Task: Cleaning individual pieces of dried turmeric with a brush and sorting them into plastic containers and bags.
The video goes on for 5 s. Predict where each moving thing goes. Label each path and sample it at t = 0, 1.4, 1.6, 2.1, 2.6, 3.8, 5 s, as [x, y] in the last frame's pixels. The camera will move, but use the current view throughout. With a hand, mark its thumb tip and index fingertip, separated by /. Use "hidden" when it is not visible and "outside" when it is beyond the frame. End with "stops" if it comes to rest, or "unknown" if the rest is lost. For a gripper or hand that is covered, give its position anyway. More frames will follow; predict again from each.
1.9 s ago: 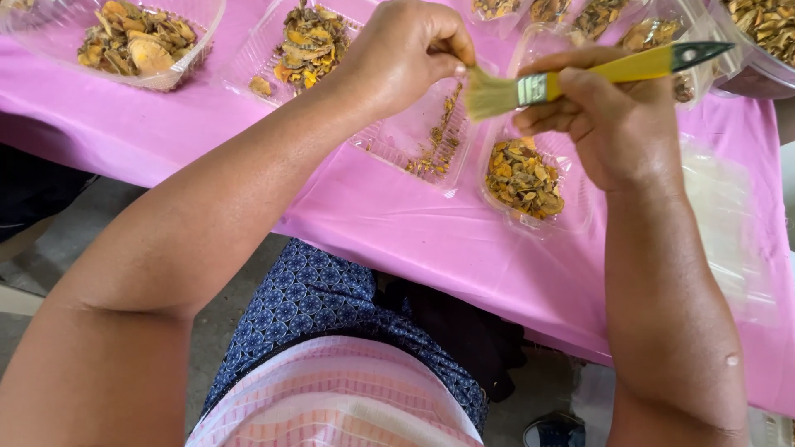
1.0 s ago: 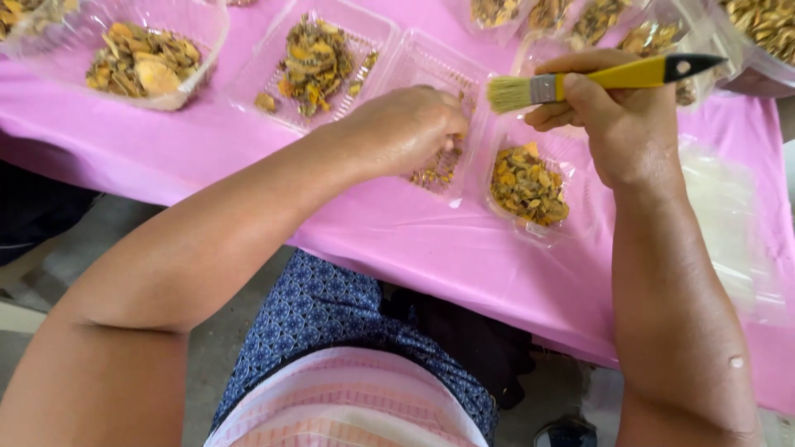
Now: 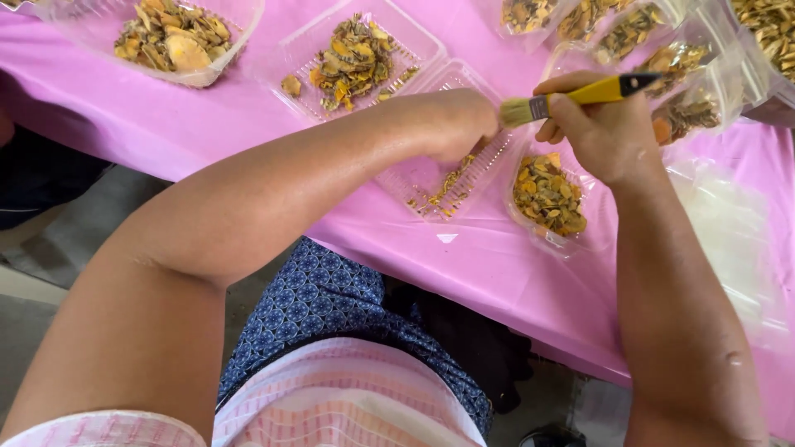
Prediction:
yellow-handled brush: [581, 97] [536, 82] [551, 91] [640, 99] [605, 112] [632, 157] [632, 157]
clear plastic zip bag: hidden hidden hidden hidden hidden [735, 253] [755, 259]
left hand: [452, 159]/[470, 161] [425, 194]/[448, 205] [417, 186]/[465, 192] [414, 167]/[457, 160] [414, 167]/[439, 154] [452, 203]/[467, 196] [534, 237]/[568, 204]
right hand: [558, 100]/[539, 95] [527, 98]/[510, 91] [527, 103]/[509, 88] [619, 113]/[607, 95] [619, 142]/[601, 113] [593, 314]/[594, 282] outside

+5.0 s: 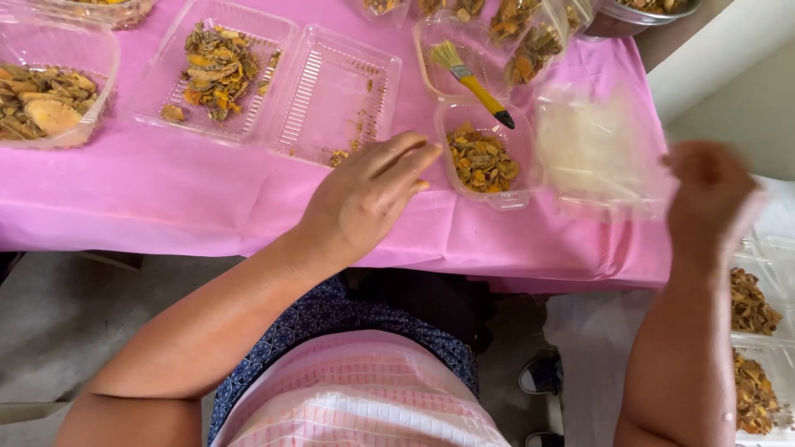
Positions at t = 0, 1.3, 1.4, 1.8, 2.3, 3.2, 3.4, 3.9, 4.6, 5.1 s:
clear plastic zip bag: [609, 149] [430, 162] [431, 161] [438, 162] [447, 169] [405, 54] [352, 50] [378, 72] [366, 81] [419, 117]
left hand: [427, 186]/[436, 149] [486, 197]/[421, 61] [472, 205]/[421, 64] [479, 224]/[432, 74] [469, 219]/[443, 93] [448, 81]/[433, 2] outside outside/[357, 0] [368, 64]/[389, 20] [481, 169]/[455, 55]
right hand: [685, 158]/[678, 153] [484, 142]/[462, 116] [488, 143]/[464, 119] [491, 162]/[455, 138] [463, 182]/[456, 162] [558, 97]/[578, 18] [451, 220]/[508, 73] [450, 158]/[478, 111] [414, 237]/[442, 139] [502, 148]/[479, 126]

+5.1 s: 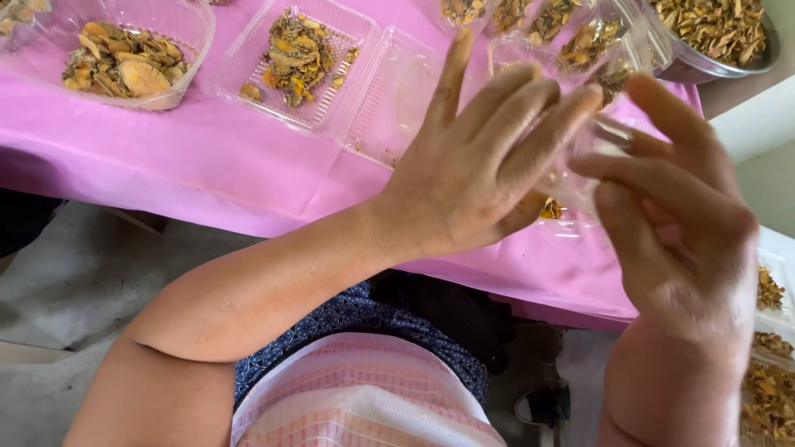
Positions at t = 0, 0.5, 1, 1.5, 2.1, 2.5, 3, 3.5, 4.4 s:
clear plastic zip bag: [547, 143] [518, 164] [460, 147] [420, 148] [477, 106] [483, 108] [502, 101] [509, 103] [534, 89]
bunch of dried turmeric slices: hidden hidden hidden [538, 173] [550, 174] [593, 146] [601, 93] [605, 86] [607, 51]
left hand: [582, 201]/[587, 86] [552, 168]/[599, 117] [507, 198]/[540, 98] [461, 198]/[491, 92] [520, 146]/[559, 61] [527, 159]/[557, 56] [538, 149]/[562, 50] [549, 138]/[566, 48] [579, 121]/[585, 23]
right hand: [611, 184]/[587, 158] [547, 228]/[540, 172] [654, 178]/[653, 168] [544, 188]/[533, 157] [549, 176]/[541, 167] [609, 136]/[606, 123] [623, 84]/[623, 74] [600, 73]/[614, 66] [633, 59]/[633, 27]

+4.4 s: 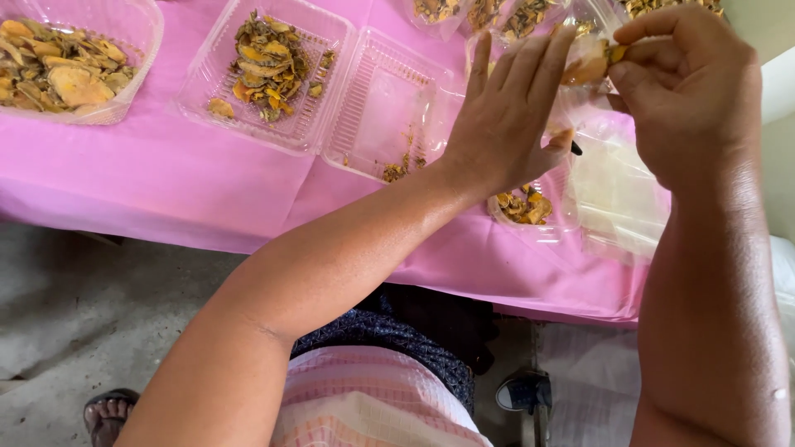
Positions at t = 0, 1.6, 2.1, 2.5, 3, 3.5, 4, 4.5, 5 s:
clear plastic zip bag: [515, 99] [544, 71] [541, 79] [539, 87] [566, 73] [555, 72] [580, 70] [538, 81] [511, 76]
bunch of dried turmeric slices: [590, 65] hidden hidden [532, 135] [528, 101] [537, 92] [529, 108] hidden hidden
left hand: [560, 130]/[567, 34] [567, 99]/[560, 29] unknown
right hand: [616, 73]/[617, 41] [557, 89]/[564, 83] [538, 138]/[621, 43] [494, 175]/[562, 55] [477, 168]/[565, 67] [511, 151]/[551, 89] [515, 171]/[538, 101] [515, 196]/[502, 150] [585, 108]/[585, 101]

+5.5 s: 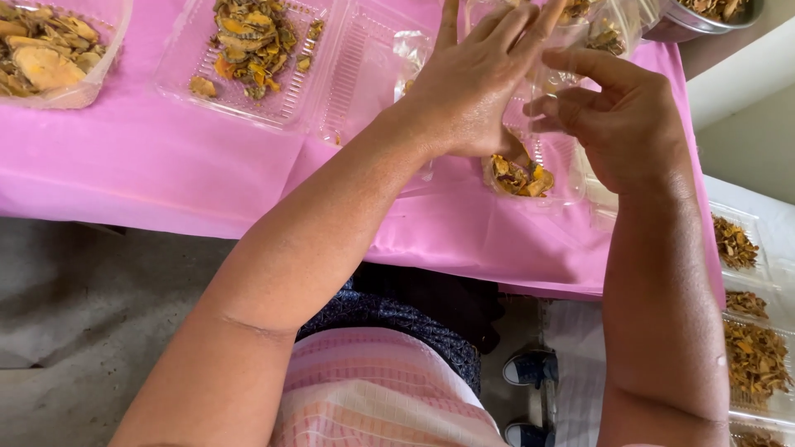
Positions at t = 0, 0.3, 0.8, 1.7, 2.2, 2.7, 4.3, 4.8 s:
clear plastic zip bag: [484, 68] [492, 66] [469, 68] [495, 71] [541, 40] [554, 34] [539, 59] [519, 48]
bunch of dried turmeric slices: hidden hidden [406, 63] hidden hidden hidden hidden [505, 90]
pinch of dried turmeric slices: hidden hidden [511, 154] [588, 86] hidden hidden hidden hidden
left hand: [533, 168]/outside [514, 117]/[551, 2] [520, 117]/outside [536, 137]/[569, 24] [576, 105]/outside [572, 70]/outside [562, 99]/outside [590, 12]/outside
right hand: [553, 100]/[552, 58] [575, 102]/[576, 59] [506, 172]/[483, 142] [591, 95]/[595, 67] [625, 67]/[616, 58] [515, 173]/[494, 150] [626, 53]/[644, 42] [491, 168]/[511, 152]

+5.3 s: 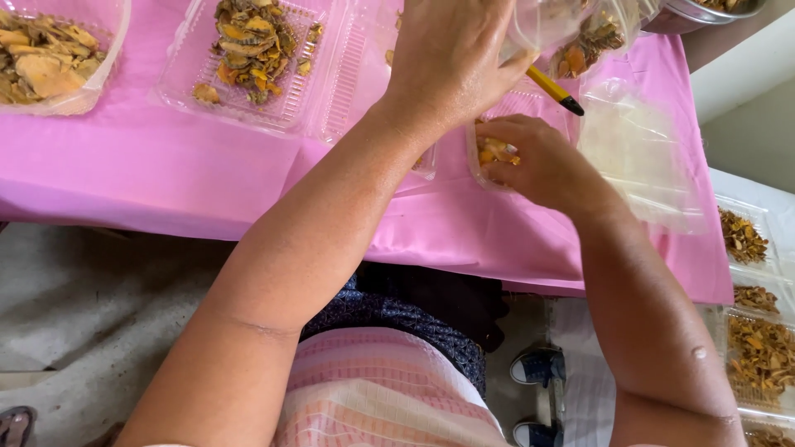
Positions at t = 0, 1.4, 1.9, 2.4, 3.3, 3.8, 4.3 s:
clear plastic zip bag: [515, 31] [493, 39] [505, 34] [514, 31] [474, 50] [486, 59] [497, 59]
bunch of dried turmeric slices: hidden hidden [504, 142] [498, 164] [546, 128] [588, 23] hidden
left hand: [525, 44]/[504, 5] outside unknown
right hand: [495, 165]/[475, 127] [573, 98]/[569, 74] [505, 153]/[488, 141] [509, 163]/[489, 153] [544, 120]/[542, 95] [600, 22]/outside [601, 2]/outside

